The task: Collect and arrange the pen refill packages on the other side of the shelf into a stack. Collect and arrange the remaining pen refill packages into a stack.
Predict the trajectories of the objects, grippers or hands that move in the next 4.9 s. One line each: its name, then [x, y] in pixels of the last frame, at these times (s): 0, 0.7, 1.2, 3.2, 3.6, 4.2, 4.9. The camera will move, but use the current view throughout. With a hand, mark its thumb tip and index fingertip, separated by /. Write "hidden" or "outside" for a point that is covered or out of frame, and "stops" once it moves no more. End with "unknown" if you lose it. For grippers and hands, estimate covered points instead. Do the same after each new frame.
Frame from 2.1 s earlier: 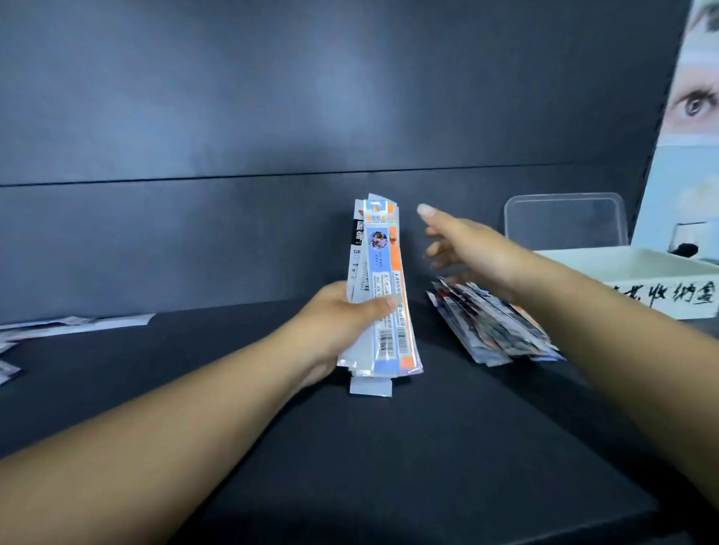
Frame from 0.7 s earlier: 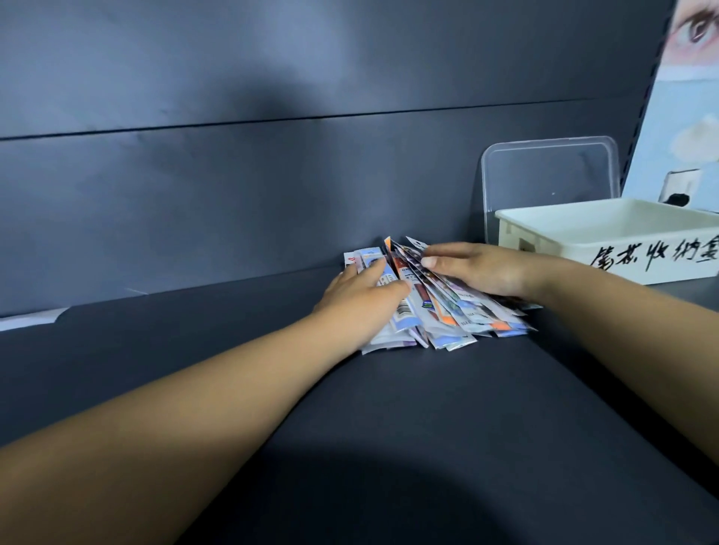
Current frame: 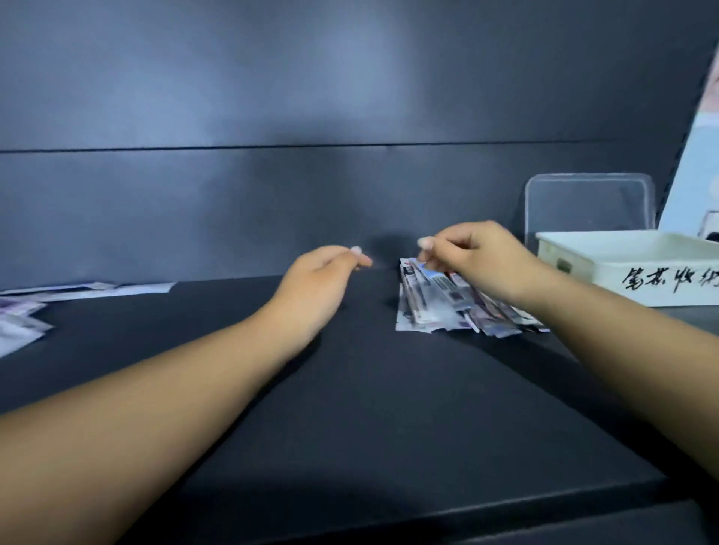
left hand: [359, 240]/[379, 256] outside outside unknown
right hand: [413, 239]/[419, 268] outside outside outside outside outside outside

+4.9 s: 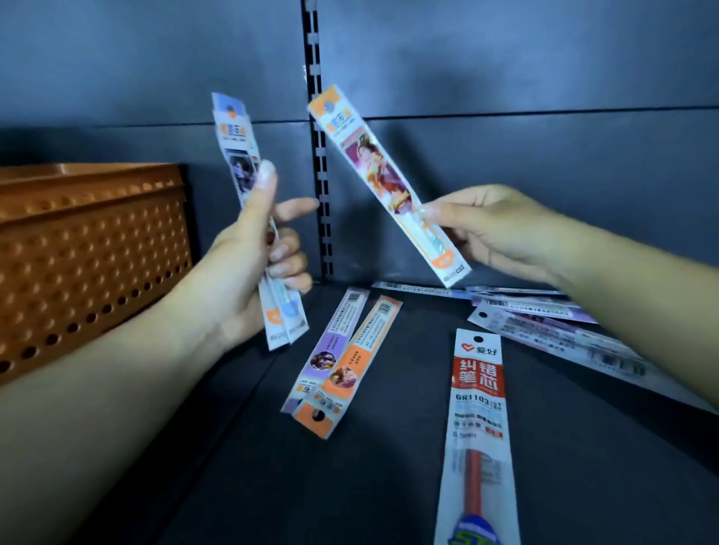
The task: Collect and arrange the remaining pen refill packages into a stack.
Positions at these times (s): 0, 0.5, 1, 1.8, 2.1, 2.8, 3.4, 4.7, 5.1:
orange illustrated refill package: [256, 230] [255, 203] [253, 238] [236, 193] [234, 212] [238, 223] [293, 231] [383, 245] [429, 265]
orange illustrated refill package: [390, 185] [285, 209] [266, 234] [249, 193] [242, 219] hidden hidden hidden hidden
orange illustrated refill package: [352, 365] [350, 364] [357, 365] [280, 244] [264, 223] hidden hidden hidden hidden
purple illustrated refill package: [328, 348] [328, 348] [328, 348] [328, 348] [334, 356] [388, 235] [329, 259] [438, 246] [489, 277]
red and white refill package: [477, 444] [477, 444] [477, 444] [477, 444] [477, 444] [477, 444] [466, 460] [460, 266] [500, 278]
left hand: [274, 163]/[321, 205] [307, 206]/[310, 218] [319, 229]/[322, 227] [300, 178]/[310, 220] [293, 190]/[301, 202] [289, 148]/[278, 216] [366, 195]/[352, 234] [470, 241]/[495, 242] [506, 283]/[541, 261]
right hand: [412, 216]/[408, 223] [374, 349]/[354, 328] [372, 356]/[358, 348] [345, 283]/[333, 277] [340, 370]/[318, 329] [389, 204]/[381, 228] [527, 438]/[453, 377] [467, 175]/[484, 178] [468, 185]/[485, 188]

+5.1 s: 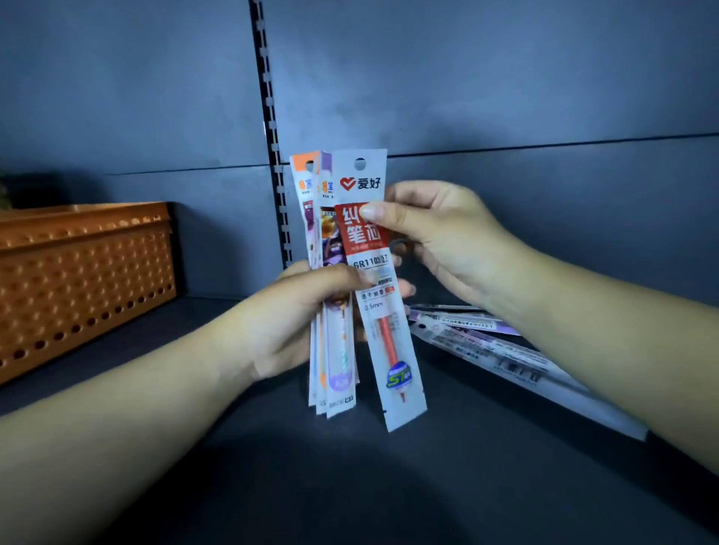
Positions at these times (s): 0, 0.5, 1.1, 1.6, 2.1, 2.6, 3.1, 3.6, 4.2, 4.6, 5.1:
orange illustrated refill package: [311, 275] [289, 260] [294, 266] [284, 267] [280, 253] [230, 242] [277, 260] [309, 265] [278, 263] [278, 266] [313, 276]
red and white refill package: [376, 287] [319, 272] [324, 264] [314, 261] [309, 254] [253, 239] [301, 263] [338, 253] [296, 261] [294, 264] [334, 275]
pair of purple and blue refill packages: [466, 321] [466, 321] [520, 345] [483, 260] [455, 331] [378, 201] [461, 163] [359, 295] [318, 274] [316, 275] [384, 303]
blue illustrated refill package: [403, 328] [403, 328] [403, 328] [403, 328] [403, 328] [403, 328] [403, 328] [403, 328] [394, 328] [435, 267] [569, 366]
purple illustrated refill package: hidden hidden hidden [540, 367] [540, 367] [540, 367] [540, 367] [540, 367] [540, 367] [540, 367] [524, 350]
red and white refill package: hidden hidden hidden [622, 375] [622, 375] [622, 375] [622, 375] [622, 375] [622, 375] [622, 375] [622, 352]
left hand: [378, 290]/[405, 272] [361, 269]/[346, 253] [360, 282]/[359, 273] [357, 263]/[348, 265] [366, 253]/[360, 263] [295, 217]/[298, 227] [338, 246]/[362, 252] [385, 298]/[403, 295] [343, 270]/[337, 267] [342, 270]/[338, 265] [390, 308]/[377, 284]
right hand: [357, 213]/[362, 215] [439, 334]/[447, 313] [453, 364]/[471, 360] [425, 247]/[432, 277] [354, 305]/[370, 355] [429, 193]/[418, 190] [486, 122]/[488, 116] [358, 242]/[365, 231] [397, 331]/[418, 335] [452, 273]/[465, 277] [602, 388]/[598, 364]

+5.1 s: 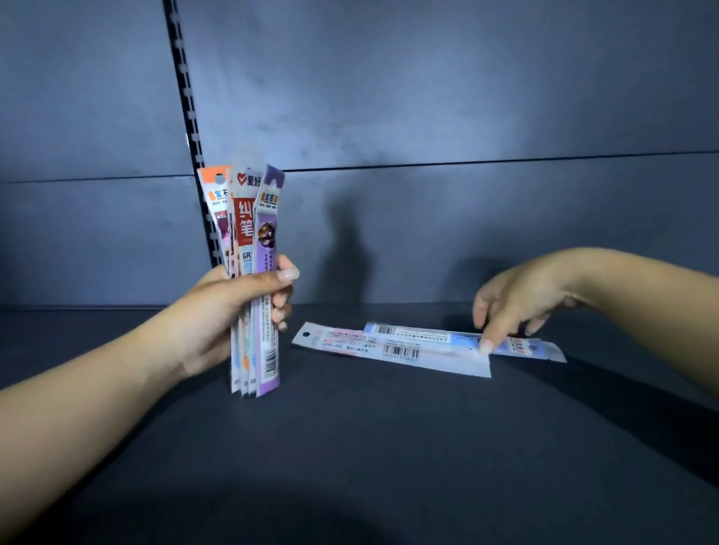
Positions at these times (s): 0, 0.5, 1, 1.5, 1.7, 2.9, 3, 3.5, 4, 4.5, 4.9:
orange illustrated refill package: [228, 272] [221, 272] [217, 272] [210, 278] [193, 268] [237, 253] [241, 257] [232, 264] [197, 269] [205, 271] [206, 276]
red and white refill package: [246, 270] [237, 269] [232, 274] [226, 272] [209, 260] hidden hidden hidden hidden [219, 260] [218, 270]
pair of purple and blue refill packages: [267, 281] [258, 278] [254, 280] [247, 289] hidden hidden hidden hidden hidden hidden hidden
blue illustrated refill package: [461, 340] [464, 288] [426, 221] [387, 252] [358, 290] [381, 248] [370, 242] [382, 201] [400, 215] [368, 303] [369, 271]
purple illustrated refill package: [415, 327] [404, 316] [362, 263] [309, 274] [283, 279] [277, 263] [277, 268] [256, 277] [234, 263] hidden hidden
red and white refill package: [476, 319] [475, 302] [436, 235] [388, 237] [356, 290] [370, 268] [368, 266] [328, 255] [316, 210] [284, 231] [294, 230]
left hand: [292, 293]/[290, 278] [288, 286]/[281, 275] [288, 267]/[275, 268] [272, 248]/[275, 257] [259, 248]/[250, 232] [305, 283]/[302, 240] [307, 286]/[300, 251] [288, 276]/[279, 260] [245, 222]/[245, 240] [219, 187]/[249, 221] [244, 221]/[232, 259]
right hand: [479, 354]/[478, 336] [484, 326]/[488, 319] [432, 252]/[435, 253] [376, 277]/[375, 272] [351, 321]/[346, 318] [371, 248]/[358, 259] [368, 246]/[353, 263] [379, 222]/[395, 239] [389, 239]/[389, 256] [348, 314]/[339, 331] [356, 297]/[349, 310]

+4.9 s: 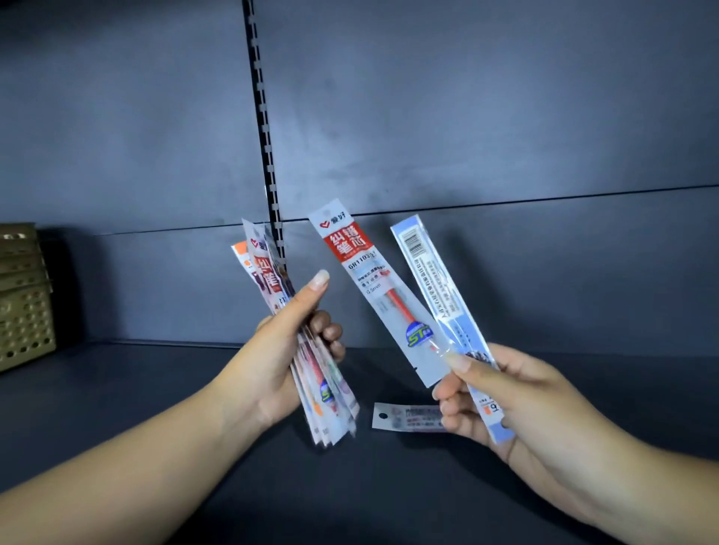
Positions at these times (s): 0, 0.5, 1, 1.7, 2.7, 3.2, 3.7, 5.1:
orange illustrated refill package: [286, 331] [289, 330] [267, 305] hidden hidden hidden hidden hidden
red and white refill package: [298, 326] [302, 319] [280, 299] [319, 330] [279, 316] [298, 337] [310, 356] hidden
blue illustrated refill package: [452, 326] [423, 361] [422, 328] [360, 345] [309, 328] [327, 352] hidden hidden
red and white refill package: [382, 292] [347, 313] [325, 303] [346, 373] hidden hidden hidden hidden
red and white refill package: [425, 418] [425, 418] [425, 418] [425, 418] [448, 334] [384, 331] [323, 403] hidden
left hand: [324, 276]/[310, 313] [342, 293]/[355, 285] [324, 280]/[332, 278] [369, 344]/[397, 318] [332, 294]/[329, 314] [363, 355]/[403, 348] [337, 471]/[409, 427] unknown
right hand: [440, 357]/[434, 373] [412, 398]/[408, 411] [451, 338]/[463, 339] [349, 264]/[358, 225] [396, 308]/[388, 309] [379, 297]/[387, 275] [323, 323]/[317, 317] unknown

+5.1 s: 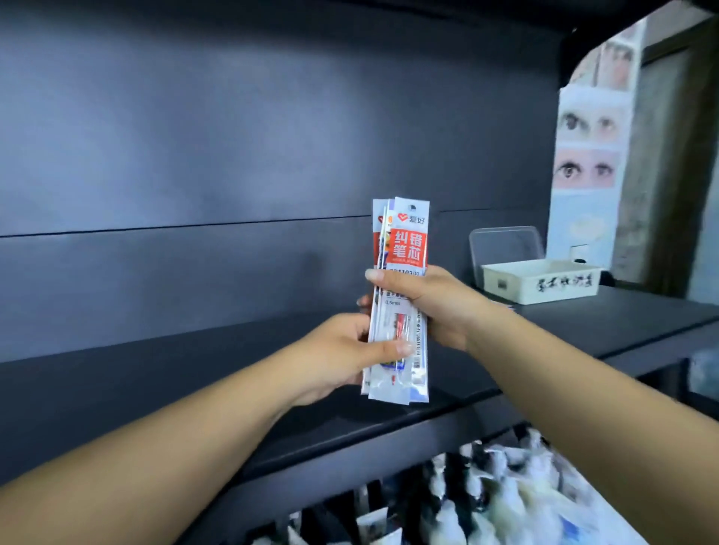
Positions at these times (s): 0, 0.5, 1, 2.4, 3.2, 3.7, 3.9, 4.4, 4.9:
large stack of pen refill packages: [440, 302] [440, 302] [440, 302] [434, 319] [424, 297] [420, 273] [419, 278] [430, 284] [419, 284]
red and white refill package: [399, 301] [471, 295] [455, 280] [499, 269] [505, 266] [517, 245] [520, 246] [538, 250] [528, 250]
left hand: [409, 345]/[418, 340] [466, 316]/[468, 312] [438, 299]/[435, 304] [486, 283]/[479, 272] [483, 269]/[471, 279] [496, 281]/[477, 249] [498, 279]/[487, 247] [509, 280]/[491, 245] [504, 278]/[466, 246]
right hand: [362, 274]/[366, 278] [531, 310]/[532, 323] [478, 281]/[491, 288] [454, 275]/[444, 286] [473, 273]/[449, 272] [482, 265]/[459, 246] [486, 269]/[460, 238] [502, 254]/[486, 233] [494, 266]/[471, 245]

